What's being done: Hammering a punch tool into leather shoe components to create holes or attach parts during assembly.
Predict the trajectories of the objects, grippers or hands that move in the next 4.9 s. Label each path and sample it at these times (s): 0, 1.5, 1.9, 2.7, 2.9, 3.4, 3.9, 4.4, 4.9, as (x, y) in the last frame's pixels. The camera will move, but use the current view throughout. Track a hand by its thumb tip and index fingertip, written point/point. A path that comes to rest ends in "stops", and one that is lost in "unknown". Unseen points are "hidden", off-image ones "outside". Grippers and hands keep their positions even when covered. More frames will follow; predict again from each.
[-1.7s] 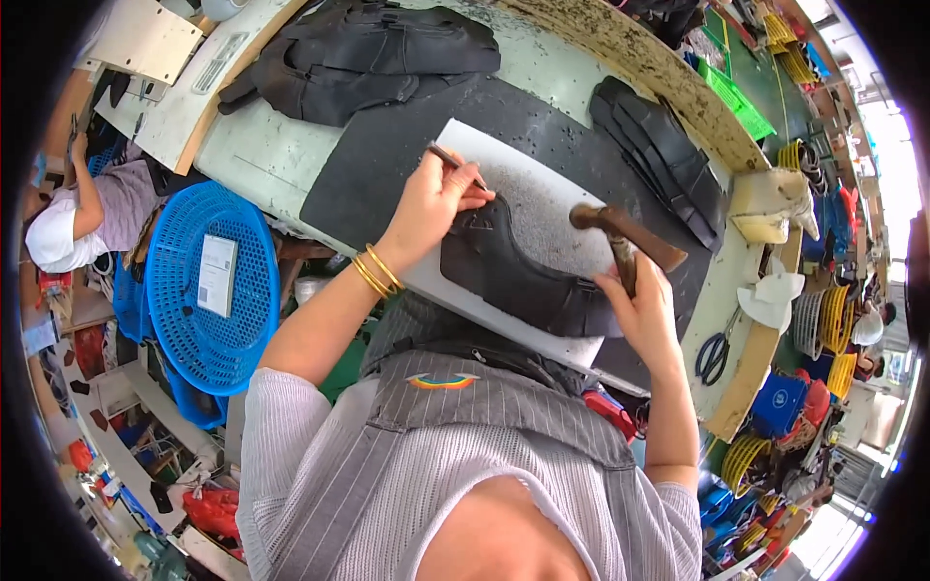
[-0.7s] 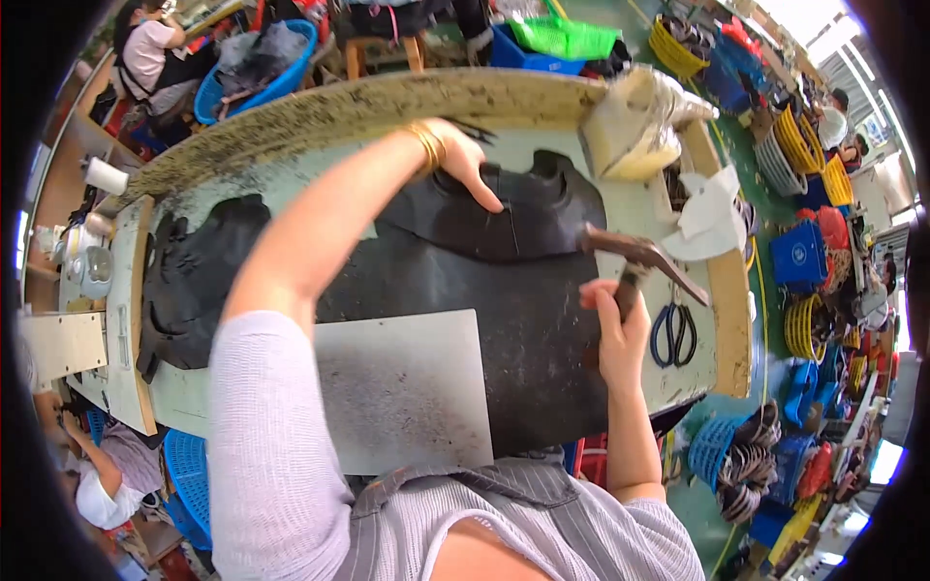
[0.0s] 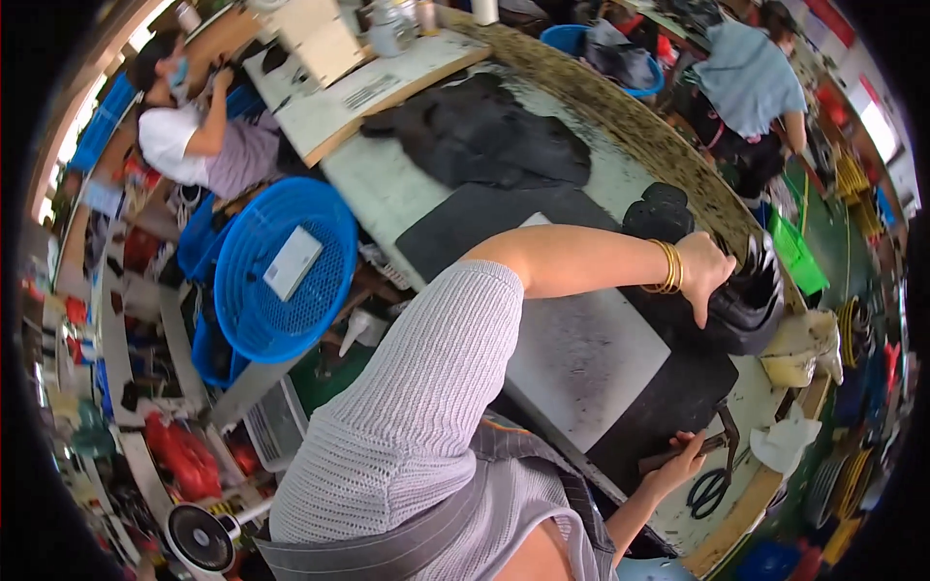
wooden-handled hammer: (709, 443) (712, 408) (694, 379) (615, 306) (642, 326) (662, 372) (688, 437) (634, 394) (643, 409)
metal punch tool: hidden hidden hidden (265, 82) (280, 35) (383, 109) (512, 223) (604, 319) (621, 311)
stack of black leather shoe uppers: (712, 276) (310, 280) stops
black leather shoe upper: hidden (462, 164) (438, 175) (333, 138) (322, 160) (477, 162) (511, 93) (537, 300) (544, 307)
left hand: (694, 324)/(711, 268) (389, 124)/(379, 111) (358, 171)/(356, 144) (301, 92)/(296, 82) (311, 55)/(315, 47) (467, 182)/(466, 128) (509, 128)/(509, 73) (603, 330)/(605, 328) (625, 331)/(625, 326)
right hand: (704, 433)/(690, 435) (697, 403)/(687, 413) (679, 373)/(672, 382) (585, 324)/(593, 329) (609, 337)/(611, 341) (630, 377)/(629, 381) (663, 435)/(662, 438) (625, 407)/(642, 408) (620, 430)/(634, 427)

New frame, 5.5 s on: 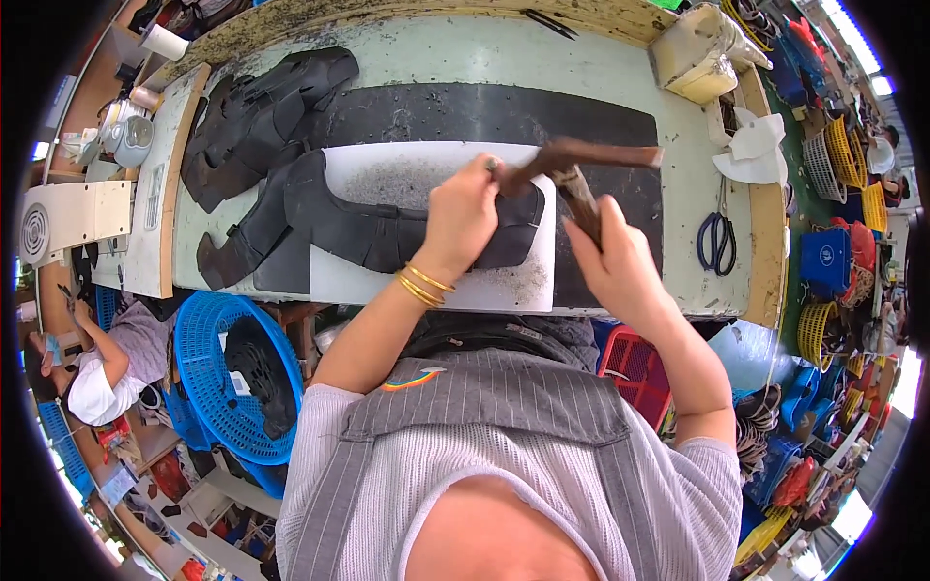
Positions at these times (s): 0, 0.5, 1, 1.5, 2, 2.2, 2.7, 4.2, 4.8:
wooden-handled hammer: (573, 186) (746, 120) (629, 208) (612, 211) (536, 187) (477, 221) (486, 112) outside (542, 136)
metal punch tool: (493, 170) (490, 172) (501, 174) (498, 162) (428, 160) (343, 169) (366, 174) (407, 153) (282, 188)
black leather shoe upper: (387, 237) (387, 237) (387, 237) (387, 237) (502, 222) (520, 222) (515, 219) (515, 219) (521, 207)
black leather shoe upper: (256, 234) (256, 234) (256, 234) (256, 234) (256, 234) (256, 234) (256, 234) (256, 234) (275, 235)
left hand: (497, 179)/(496, 171) (500, 187)/(504, 180) (513, 186)/(513, 182) (505, 168)/(497, 168) (451, 160)/(442, 164) (372, 165)/(366, 165) (384, 182)/(379, 176) (411, 164)/(413, 159) (293, 199)/(282, 197)
right hand: (585, 227)/(610, 224) (687, 158)/(711, 169) (626, 239)/(648, 243) (611, 254)/(633, 249) (532, 229)/(558, 223) (485, 250)/(509, 241) (484, 164)/(513, 153) (510, 78)/(546, 74) (524, 195)/(558, 166)

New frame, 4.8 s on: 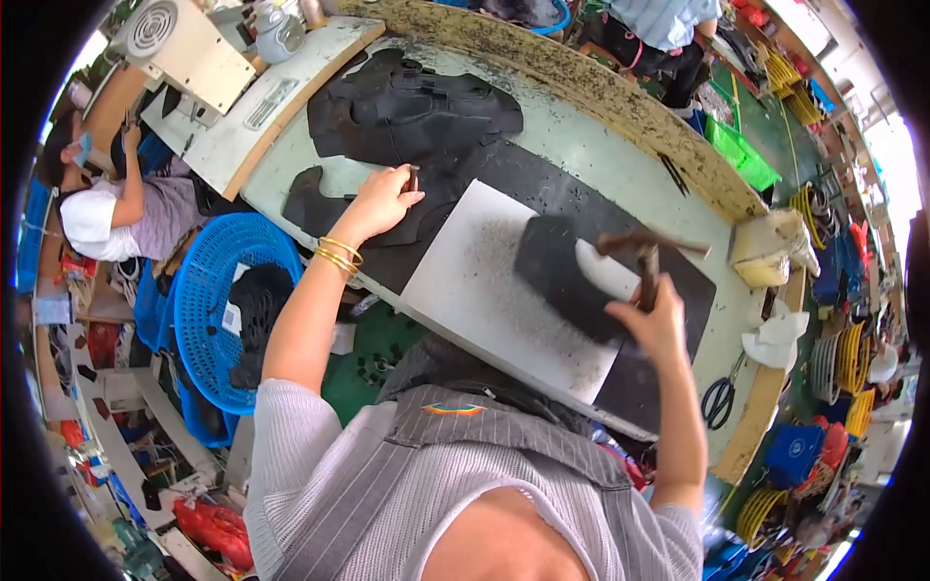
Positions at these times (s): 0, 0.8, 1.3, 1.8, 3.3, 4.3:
wooden-handled hammer: (648, 267) (611, 340) (630, 318) (636, 330) (700, 313) (644, 312)
metal punch tool: (413, 180) (556, 244) (561, 253) (562, 257) (579, 276) (570, 228)
black leather shoe upper: (603, 312) (671, 228) stops
black leather shoe upper: (381, 215) (467, 265) (464, 265) (464, 265) (464, 265) (594, 326)
left hand: (417, 196)/(406, 188) (565, 267)/(562, 261) (566, 271)/(568, 266) (569, 274)/(574, 266) (579, 293)/(585, 286) (583, 237)/(571, 233)
right hand: (614, 305)/(646, 295) (607, 356)/(623, 360) (626, 342)/(641, 346) (627, 356)/(644, 363) (686, 340)/(699, 350) (625, 340)/(640, 342)

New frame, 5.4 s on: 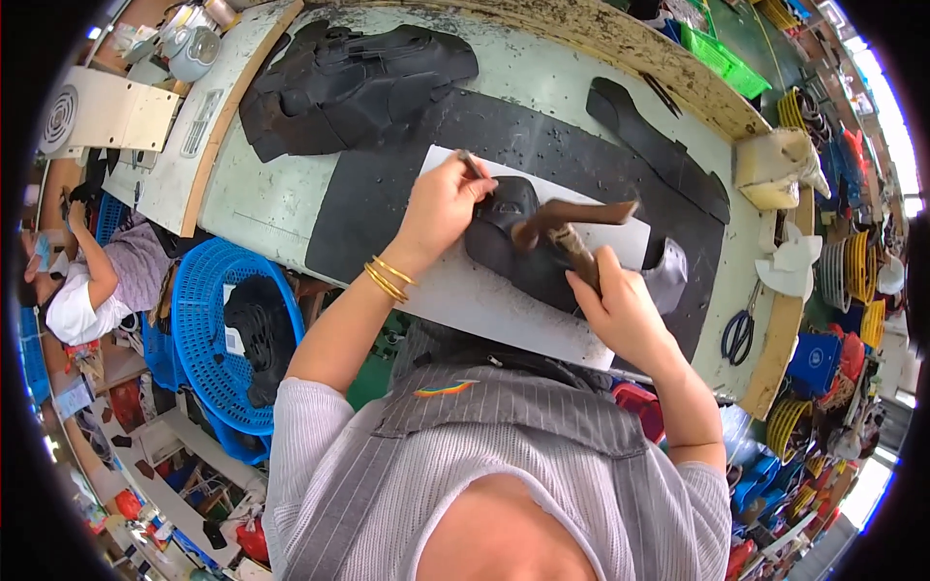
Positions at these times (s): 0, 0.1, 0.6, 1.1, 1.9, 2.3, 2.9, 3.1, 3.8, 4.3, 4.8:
wooden-handled hammer: (571, 243) (568, 259) (741, 136) (598, 250) (604, 243) (733, 166) (649, 303) (630, 313) (669, 299) (747, 288) (685, 320)
metal punch tool: (474, 168) (472, 167) (492, 181) (498, 173) (353, 102) (333, 135) (555, 217) (571, 231) (582, 240) (590, 246) (593, 258)
black leather shoe upper: (589, 286) (589, 286) (589, 286) (589, 286) (560, 297) (666, 166) (659, 152) stops
black leather shoe upper: hidden hidden hidden hidden (374, 114) (375, 132) (493, 259) (503, 258) stops
left hand: (491, 186)/(486, 185) (494, 182)/(490, 181) (504, 196)/(503, 187) (513, 184)/(513, 185) (372, 112)/(353, 103) (359, 135)/(347, 142) (578, 242)/(575, 234) (586, 253)/(586, 245) (597, 259)/(599, 252) (598, 264)/(599, 259) (600, 270)/(601, 266)
right hand: (570, 281)/(593, 274) (569, 292)/(591, 288) (677, 181)/(703, 196) (599, 284)/(624, 282) (580, 288)/(622, 269) (693, 185)/(714, 202) (638, 325)/(657, 327) (623, 334)/(639, 335) (671, 328)/(690, 333) (724, 316)/(737, 329) (671, 343)/(688, 352)

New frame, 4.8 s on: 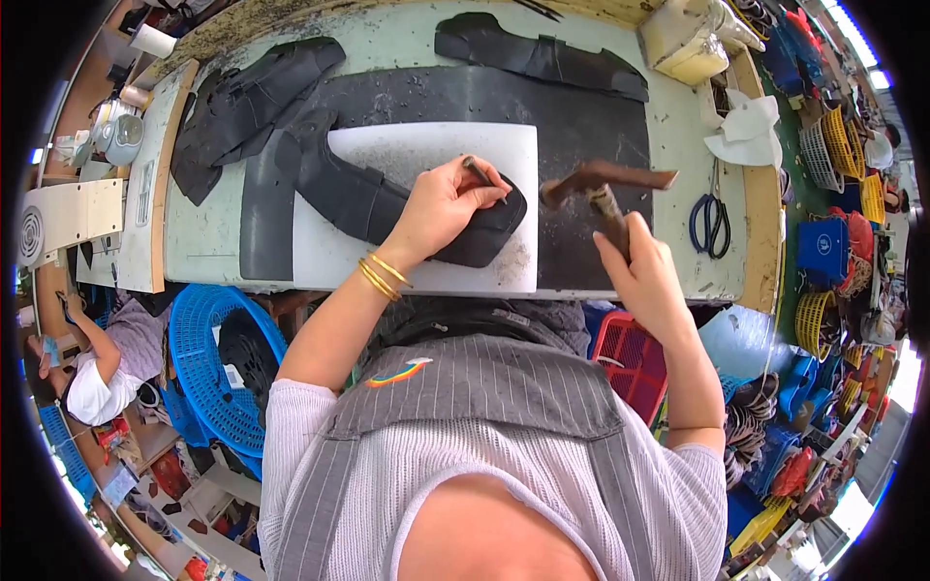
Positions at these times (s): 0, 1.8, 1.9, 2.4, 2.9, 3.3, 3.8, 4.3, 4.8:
wooden-handled hammer: (607, 209) (458, 201) (453, 195) (438, 185) (466, 25) (458, 190) outside (475, 140) (528, 44)
metal punch tool: (482, 177) (328, 179) (329, 178) (333, 166) (349, 166) (342, 152) (369, 154) (307, 71) (352, 97)
black leather shoe upper: (365, 202) (482, 196) (489, 192) (489, 192) (489, 192) (489, 192) (489, 192) (448, 171) (462, 75)
left hand: (494, 187)/(495, 183) (349, 183)/(346, 179) (352, 181)/(348, 181) (356, 175)/(354, 173) (365, 174)/(366, 168) (367, 160)/(364, 162) (384, 164)/(381, 154) (307, 57)/(314, 71) (306, 81)/(292, 78)
right hand: (599, 240)/(626, 245) (466, 224)/(488, 217) (465, 220)/(489, 211) (448, 215)/(469, 200) (448, 93)/(485, 87) (467, 219)/(489, 208) (467, 62)/(491, 54) (466, 178)/(489, 137) (508, 91)/(544, 68)

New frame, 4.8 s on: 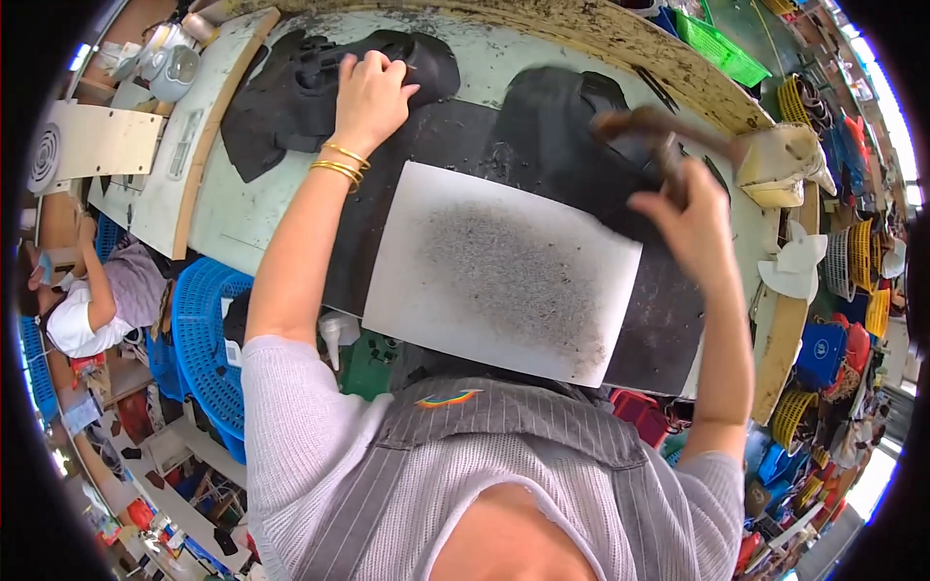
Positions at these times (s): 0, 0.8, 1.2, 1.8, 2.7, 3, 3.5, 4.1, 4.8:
wooden-handled hammer: (668, 157) (613, 310) (720, 266) (647, 301) (658, 304) (738, 279) (700, 321) (566, 292) (717, 185)
metal punch tool: (480, 141) (542, 225) (548, 228) (546, 220) (559, 231) (572, 240) (464, 174) (445, 194) (464, 222)
black leather shoe upper: (603, 167) (656, 143) stops
black leather shoe upper: (349, 84) (475, 296) (475, 296) (475, 296) (475, 296) (475, 296) (475, 296) (611, 315) (599, 306)
left hand: (413, 85)/(397, 75) (558, 241)/(556, 234) (559, 242)/(557, 237) (564, 239)/(563, 234) (571, 242)/(572, 241) (581, 258)/(582, 254) (490, 192)/(480, 188) (479, 204)/(474, 201) (484, 237)/(478, 231)
right hand: (635, 197)/(673, 186) (604, 339)/(622, 334) (690, 304)/(710, 304) (636, 332)/(654, 335) (652, 338)/(669, 336) (717, 311)/(734, 317) (678, 344)/(691, 348) (571, 321)/(592, 318) (651, 237)/(678, 245)

